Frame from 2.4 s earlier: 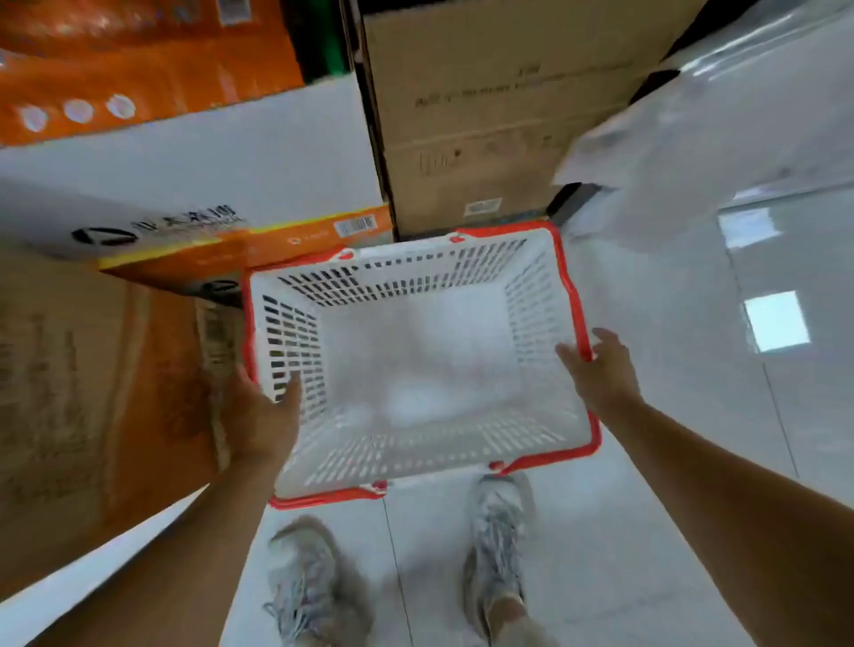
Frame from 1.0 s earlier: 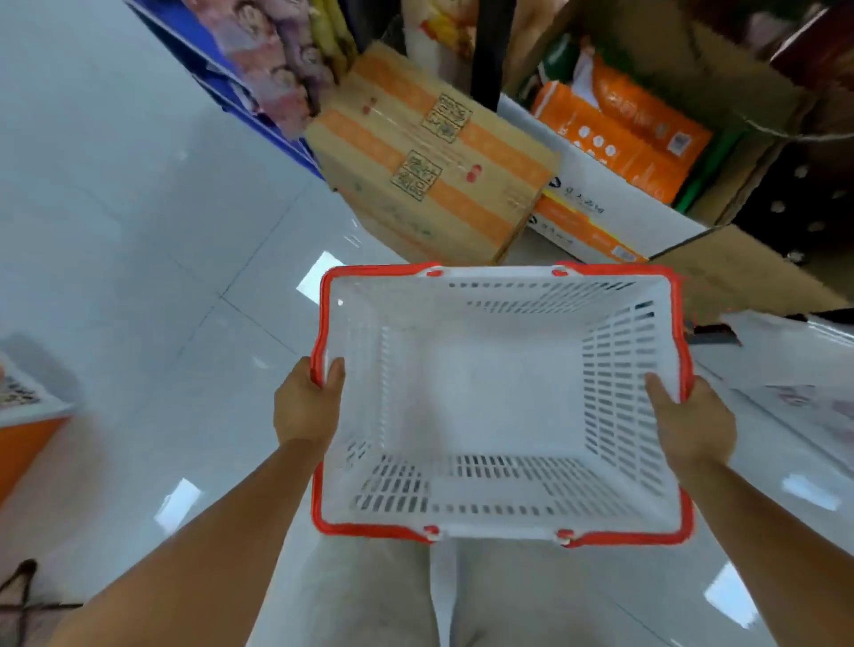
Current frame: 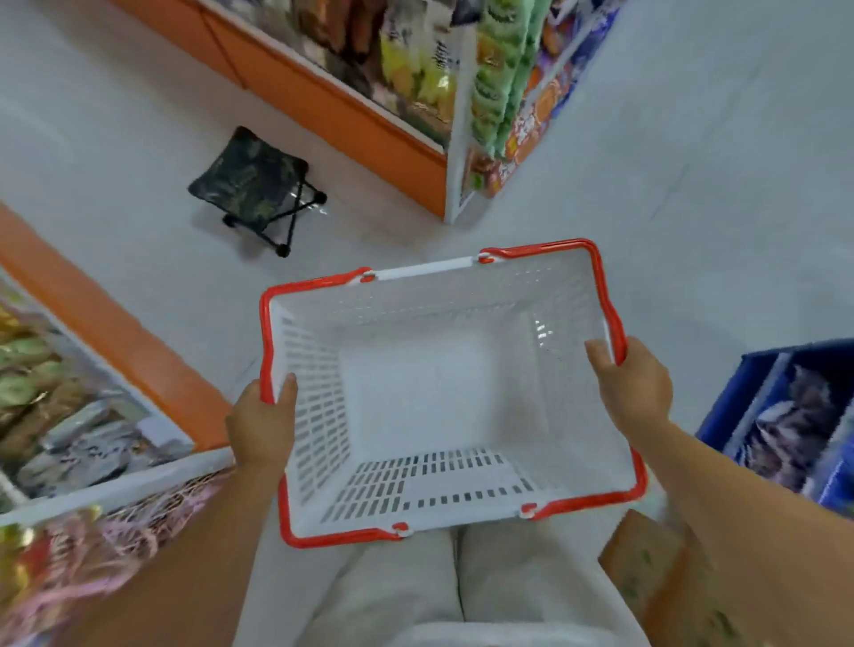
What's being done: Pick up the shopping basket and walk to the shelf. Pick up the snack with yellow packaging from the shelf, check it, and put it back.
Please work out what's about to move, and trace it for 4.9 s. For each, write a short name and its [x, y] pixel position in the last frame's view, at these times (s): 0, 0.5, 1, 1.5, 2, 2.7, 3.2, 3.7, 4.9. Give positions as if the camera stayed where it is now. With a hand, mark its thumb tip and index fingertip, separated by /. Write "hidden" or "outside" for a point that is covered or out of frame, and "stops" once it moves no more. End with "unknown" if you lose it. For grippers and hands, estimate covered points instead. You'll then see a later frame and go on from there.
white shopping basket with red handles: [447, 394] [304, 308] [183, 256] [80, 253] [34, 238] [103, 230] [175, 271] [184, 291] [147, 320]
left hand: [288, 375]/[288, 389] [125, 379]/[140, 395] [38, 365]/[66, 384] outside/[9, 383] outside/[1, 333] [99, 289]/[118, 283] [183, 320]/[195, 316] [185, 336]/[197, 333] [18, 332]/outside
right hand: [595, 342]/[607, 369] [341, 174]/[368, 182] [107, 101]/[132, 97] outside outside outside [80, 232]/[85, 222] [94, 250]/[100, 241] outside

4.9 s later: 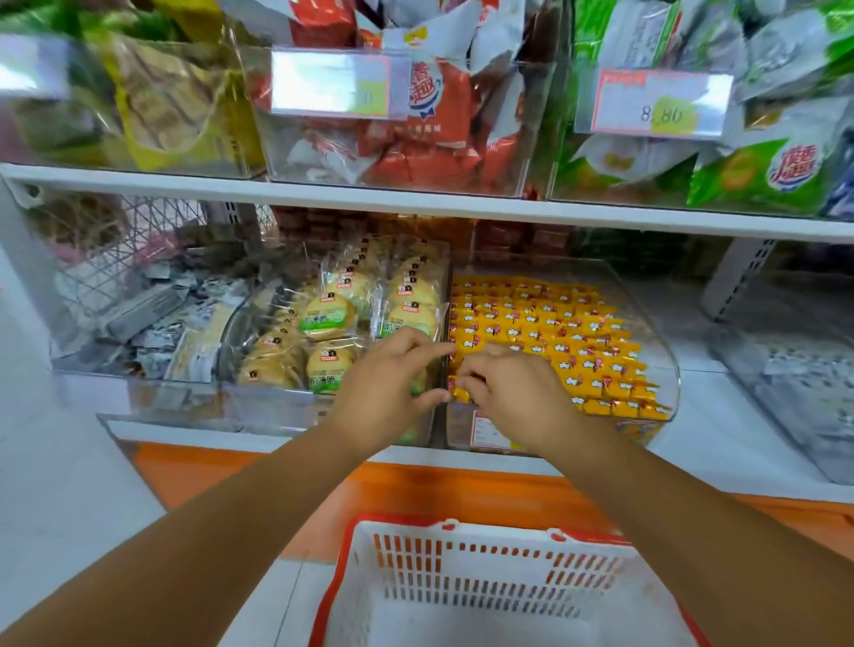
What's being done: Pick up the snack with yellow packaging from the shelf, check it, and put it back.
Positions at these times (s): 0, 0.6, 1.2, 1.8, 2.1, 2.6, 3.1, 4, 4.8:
yellow snack packet: [460, 391] [518, 392] [543, 402] [540, 375] [546, 382] [542, 378] [544, 375] [533, 375] [456, 392]
left hand: [448, 393]/[452, 342] [496, 416]/[493, 385] [479, 404]/[498, 366] [487, 369]/[495, 359] [492, 371]/[488, 362] [486, 380]/[488, 363] [486, 382]/[483, 370] [478, 384]/[484, 358] [444, 404]/[433, 351]
right hand: [459, 367]/[457, 368] [567, 349]/[566, 364] [609, 403]/[574, 376] [592, 377]/[594, 384] [595, 381]/[606, 370] [600, 384]/[586, 368] [599, 389]/[582, 369] [555, 395]/[560, 344] [456, 388]/[446, 382]

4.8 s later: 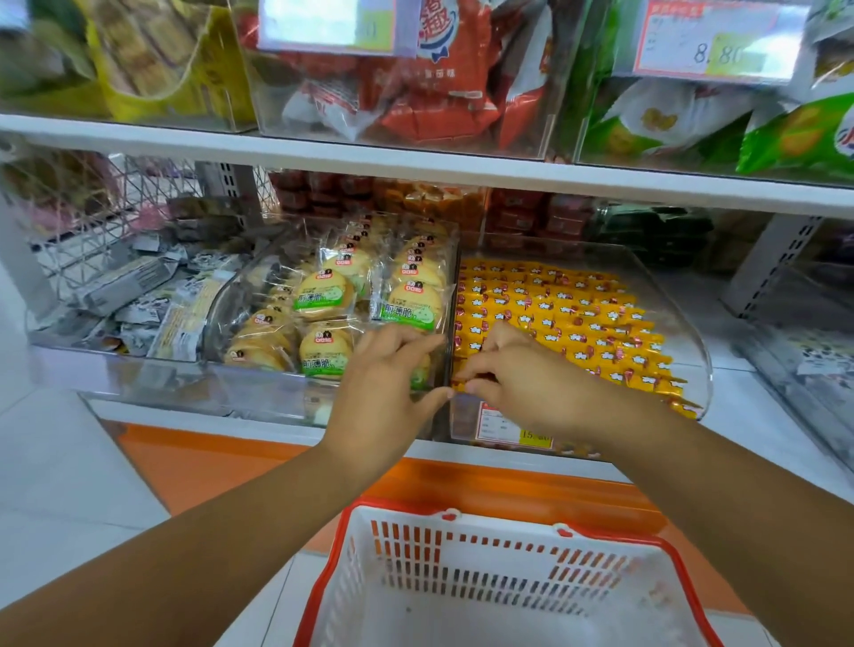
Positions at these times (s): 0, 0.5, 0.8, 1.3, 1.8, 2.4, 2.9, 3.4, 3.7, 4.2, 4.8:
yellow snack packet: hidden [499, 383] [515, 364] [535, 386] [536, 380] [540, 371] [550, 367] [554, 359] [548, 368] [541, 366] [538, 372]
left hand: [448, 394]/[437, 335] [465, 407]/[472, 371] [489, 407]/[481, 356] [522, 409]/[513, 363] [465, 375]/[485, 340] [465, 359]/[481, 333] [479, 368]/[474, 339] [477, 370]/[481, 330] [477, 359]/[472, 364] [480, 352]/[484, 325] [480, 362]/[493, 352]
right hand: [462, 376]/[451, 370] [494, 361]/[496, 377] [526, 326]/[529, 335] [588, 363]/[590, 372] [597, 385]/[576, 367] [594, 371]/[588, 365] [599, 387]/[583, 346] [598, 378]/[584, 343] [606, 375]/[611, 386] [592, 367]/[575, 346] [591, 359]/[565, 362]

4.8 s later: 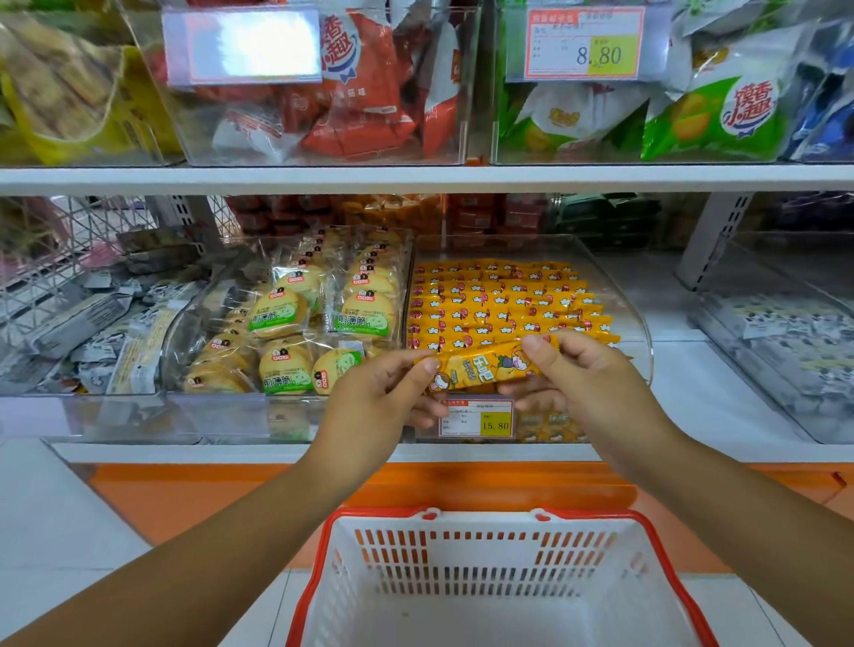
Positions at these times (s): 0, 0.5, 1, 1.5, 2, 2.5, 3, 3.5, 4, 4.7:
yellow snack packet: [480, 365] [479, 346] [449, 375] [455, 381] [455, 381] hidden hidden hidden hidden hidden
yellow snack packet: [484, 384] [484, 384] [483, 382] [482, 380] [497, 355] [482, 354] [492, 371] [492, 373] [493, 367] [500, 371]
left hand: [430, 361]/[442, 351] [426, 388]/[429, 375] [424, 389]/[425, 369] [442, 405]/[450, 370] [464, 395]/[454, 346] [434, 366]/[429, 350] [428, 373]/[445, 345] [429, 369]/[454, 359] [429, 363]/[441, 351] [429, 381]/[444, 356]
right hand: [528, 347]/[513, 352] [485, 337]/[482, 311] [458, 371]/[456, 371] [481, 374]/[475, 359] [524, 322]/[509, 319] [538, 343]/[541, 346] [551, 371]/[544, 363] [555, 382]/[559, 383] [547, 364]/[541, 362] [559, 368]/[543, 354]

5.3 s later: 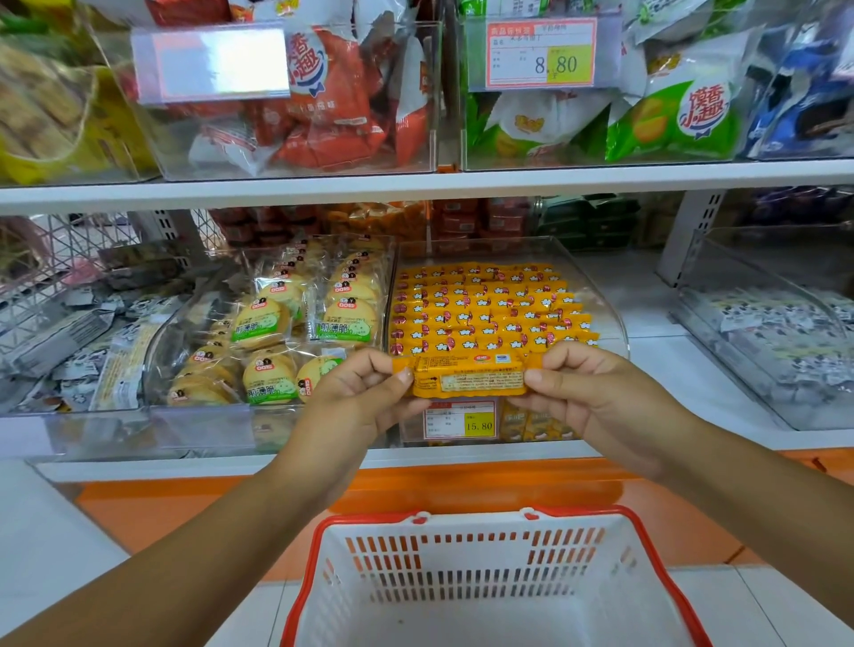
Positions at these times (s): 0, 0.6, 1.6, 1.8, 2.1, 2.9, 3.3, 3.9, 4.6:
yellow snack packet: [468, 374] [468, 372] [502, 325] [483, 352] [460, 380] [465, 382] hidden hidden hidden
yellow snack packet: [491, 383] [491, 383] [491, 383] [491, 383] [494, 377] [501, 361] [486, 358] [476, 377] [476, 372]
left hand: [408, 376]/[405, 383] [419, 385]/[415, 350] [443, 393]/[446, 364] [430, 395]/[434, 377] [429, 398]/[431, 379] [476, 395]/[466, 333] [454, 383]/[455, 354] [419, 380]/[434, 350] [418, 374]/[416, 371]
right hand: [528, 377]/[543, 377] [513, 382]/[512, 362] [520, 316]/[536, 287] [492, 350]/[497, 323] [464, 369]/[448, 359] [506, 328]/[498, 338] [540, 337]/[526, 340] [532, 376]/[513, 358] [535, 365]/[517, 360]

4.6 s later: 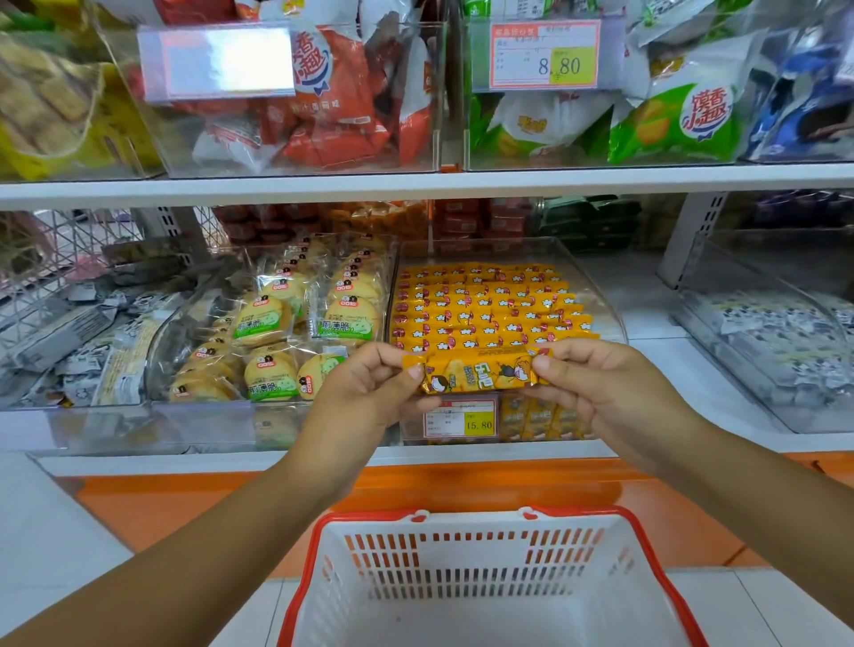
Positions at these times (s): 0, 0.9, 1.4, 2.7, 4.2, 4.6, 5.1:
yellow snack packet: [476, 371] [478, 358] [481, 365] [507, 350] [495, 382] hidden hidden
yellow snack packet: hidden hidden hidden hidden [521, 379] [525, 326] [482, 363]
left hand: [419, 373]/[417, 370] [410, 365]/[425, 351] [416, 363]/[430, 365] [452, 362]/[456, 369] [482, 397]/[489, 365] [483, 369]/[477, 320] [451, 380]/[436, 347]
right hand: [535, 364]/[517, 360] [540, 362]/[521, 349] [540, 358]/[551, 366] [530, 347]/[535, 332] [511, 370]/[512, 373] [567, 296]/[560, 299] [528, 358]/[528, 341]

